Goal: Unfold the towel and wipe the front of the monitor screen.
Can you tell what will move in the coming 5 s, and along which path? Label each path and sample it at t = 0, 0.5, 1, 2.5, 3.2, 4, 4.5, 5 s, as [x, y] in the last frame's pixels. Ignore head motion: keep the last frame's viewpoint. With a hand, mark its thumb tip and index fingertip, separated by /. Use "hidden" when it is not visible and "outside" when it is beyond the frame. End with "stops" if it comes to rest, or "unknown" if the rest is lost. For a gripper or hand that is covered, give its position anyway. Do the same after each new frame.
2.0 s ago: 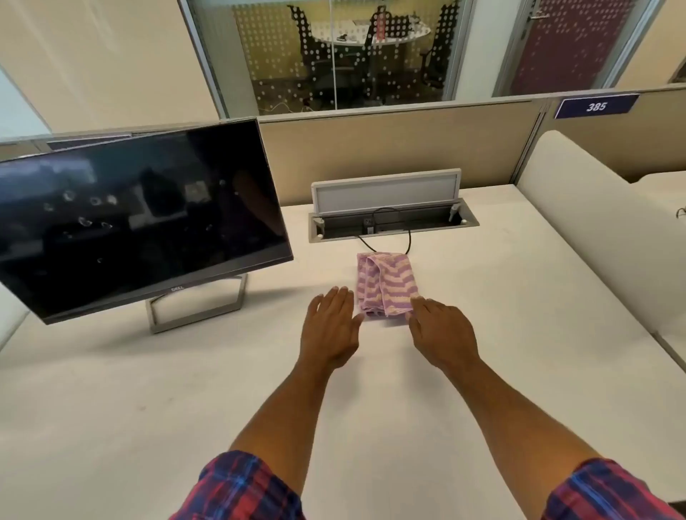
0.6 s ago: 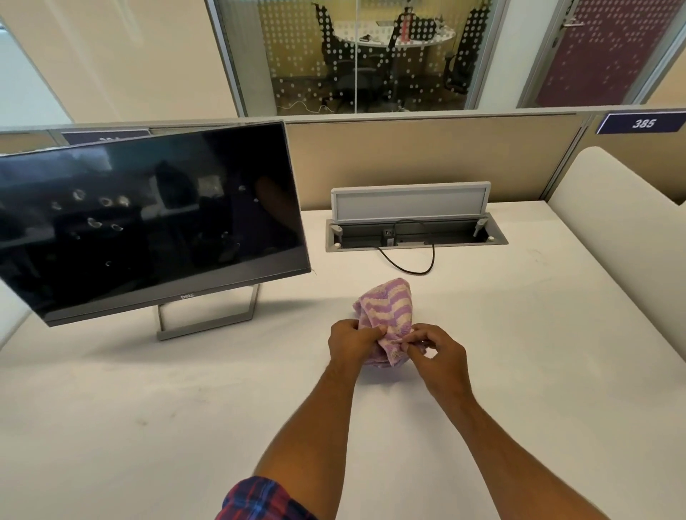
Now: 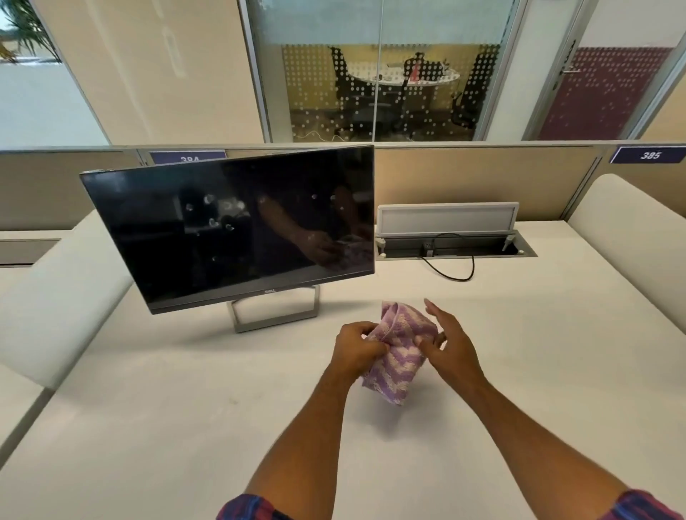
pink and purple striped towel: [399, 351] [380, 363] [417, 351] [240, 266] [135, 217] [180, 223] [221, 216] [282, 210]
left hand: [388, 349]/[386, 336] [378, 347]/[366, 338] [397, 333]/[398, 327] [78, 185]/[63, 156] [60, 184]/[89, 167] [80, 191]/[87, 180] [144, 178]/[146, 154] [153, 179]/[153, 176]
right hand: [418, 340]/[424, 306] [398, 332]/[405, 338] [424, 314]/[426, 305] [247, 191]/[260, 186] [89, 165]/[95, 142] [126, 178]/[111, 154] [172, 171]/[161, 155] [245, 165]/[232, 152]

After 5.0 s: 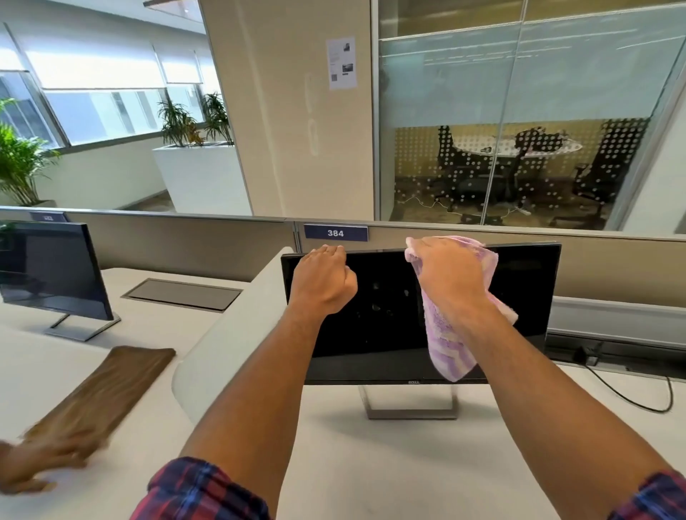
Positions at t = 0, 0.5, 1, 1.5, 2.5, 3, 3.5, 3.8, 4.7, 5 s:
pink and purple striped towel: [456, 307] [484, 306] [531, 302] [547, 307] [516, 319] [489, 321] [497, 320] [492, 305] [429, 315] [390, 318]
left hand: [344, 268]/[339, 262] [398, 268]/[390, 256] [426, 269]/[422, 256] [422, 273]/[426, 243] [414, 274]/[427, 240] [413, 275]/[426, 241] [416, 273]/[426, 240] [413, 272]/[425, 240] [291, 263]/[305, 255] [287, 266]/[302, 251]
right hand: [425, 260]/[411, 245] [477, 256]/[455, 239] [527, 254]/[511, 232] [561, 264]/[564, 242] [498, 289]/[503, 260] [480, 284]/[493, 255] [472, 319]/[473, 277] [473, 298]/[482, 251] [415, 309]/[411, 265] [375, 318]/[359, 280]

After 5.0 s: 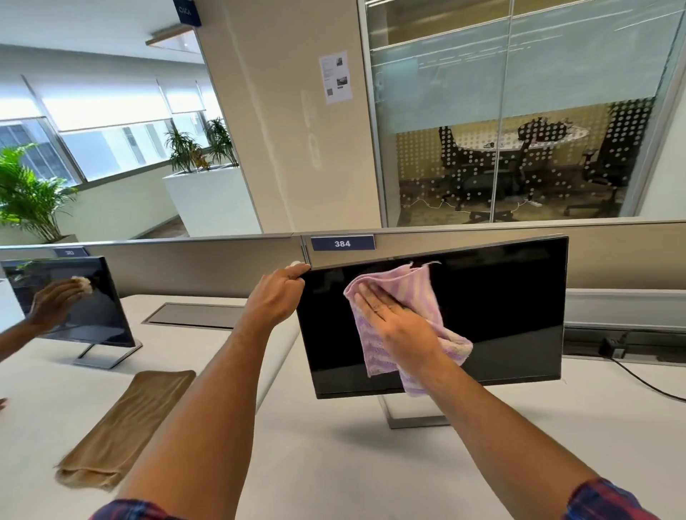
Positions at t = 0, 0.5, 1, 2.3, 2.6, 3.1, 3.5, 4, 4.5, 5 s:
pink and purple striped towel: [401, 325] [403, 308] [365, 313] [330, 350] [338, 349] [349, 344] [351, 354] [365, 340] [386, 333] [415, 341]
left hand: [295, 281]/[308, 266] [299, 275]/[310, 266] [287, 258]/[300, 270] [281, 262]/[302, 273] [281, 262]/[302, 271] [281, 263]/[301, 270] [285, 262]/[298, 278] [298, 272]/[297, 283] [333, 277]/[330, 270] [356, 279]/[348, 274]
right hand: [386, 326]/[367, 290] [379, 304]/[358, 271] [346, 306]/[319, 284] [314, 323]/[299, 297] [319, 337]/[298, 308] [327, 338]/[328, 296] [343, 326]/[338, 293] [346, 314]/[345, 286] [378, 297]/[377, 274] [412, 304]/[405, 279]

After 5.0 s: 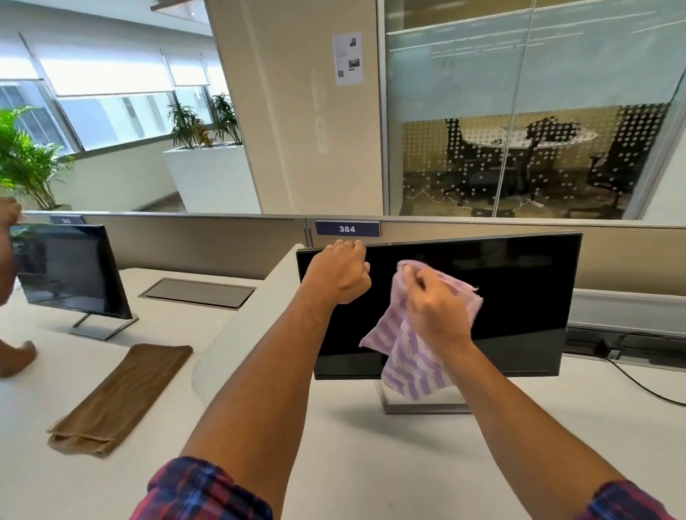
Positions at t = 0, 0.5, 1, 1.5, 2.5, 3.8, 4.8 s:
pink and purple striped towel: [419, 328] [437, 334] [496, 325] [550, 321] [540, 338] [512, 330] [472, 335]
left hand: [365, 262]/[357, 257] [387, 266]/[382, 245] [411, 270]/[406, 238] [411, 267]/[408, 238] [412, 264]/[411, 236] [413, 267]/[412, 236] [371, 272]/[368, 241]
right hand: [419, 291]/[413, 266] [441, 300]/[432, 265] [492, 283]/[484, 264] [564, 272]/[561, 254] [508, 331]/[510, 294] [509, 302]/[513, 271] [441, 321]/[445, 294]

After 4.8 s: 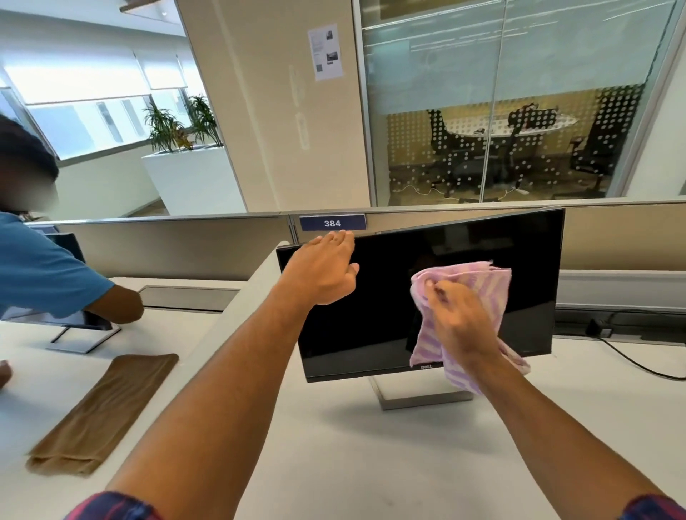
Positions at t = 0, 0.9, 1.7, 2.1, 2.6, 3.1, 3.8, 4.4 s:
pink and purple striped towel: [463, 322] [350, 323] [332, 340] [350, 352] [384, 351] [418, 338] [515, 314] [529, 334]
left hand: [355, 263]/[350, 231] [291, 260]/[311, 243] [291, 262]/[309, 240] [295, 261]/[311, 250] [345, 258]/[352, 249] [370, 253]/[372, 241] [380, 238]/[376, 228] [378, 238]/[377, 232]
right hand: [431, 310]/[434, 282] [321, 308]/[309, 286] [309, 332]/[306, 297] [336, 329]/[332, 299] [372, 336]/[364, 302] [412, 315]/[411, 282] [512, 286]/[514, 257] [532, 304]/[535, 277]

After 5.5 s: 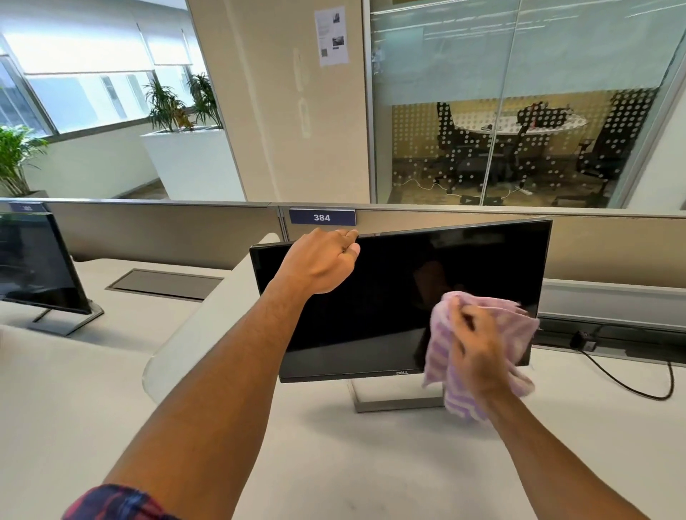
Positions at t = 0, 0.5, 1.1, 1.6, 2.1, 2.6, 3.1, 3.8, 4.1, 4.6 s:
pink and purple striped towel: [478, 351] [424, 338] [425, 338] [354, 330] [310, 332] [310, 357] [358, 360] [384, 359] [438, 352] [486, 345]
left hand: [353, 243]/[355, 234] [350, 243]/[353, 235] [301, 242]/[309, 235] [293, 247]/[307, 235] [291, 247]/[306, 238] [289, 247]/[305, 236] [294, 253]/[301, 247] [347, 253]/[341, 254] [353, 247]/[349, 256] [351, 241]/[344, 256]
right hand: [453, 328]/[450, 306] [396, 329]/[394, 301] [391, 342]/[394, 302] [321, 333]/[307, 299] [281, 344]/[266, 304] [300, 377]/[274, 336] [343, 385]/[320, 343] [371, 369]/[356, 326] [402, 365]/[399, 317] [468, 333]/[463, 299]

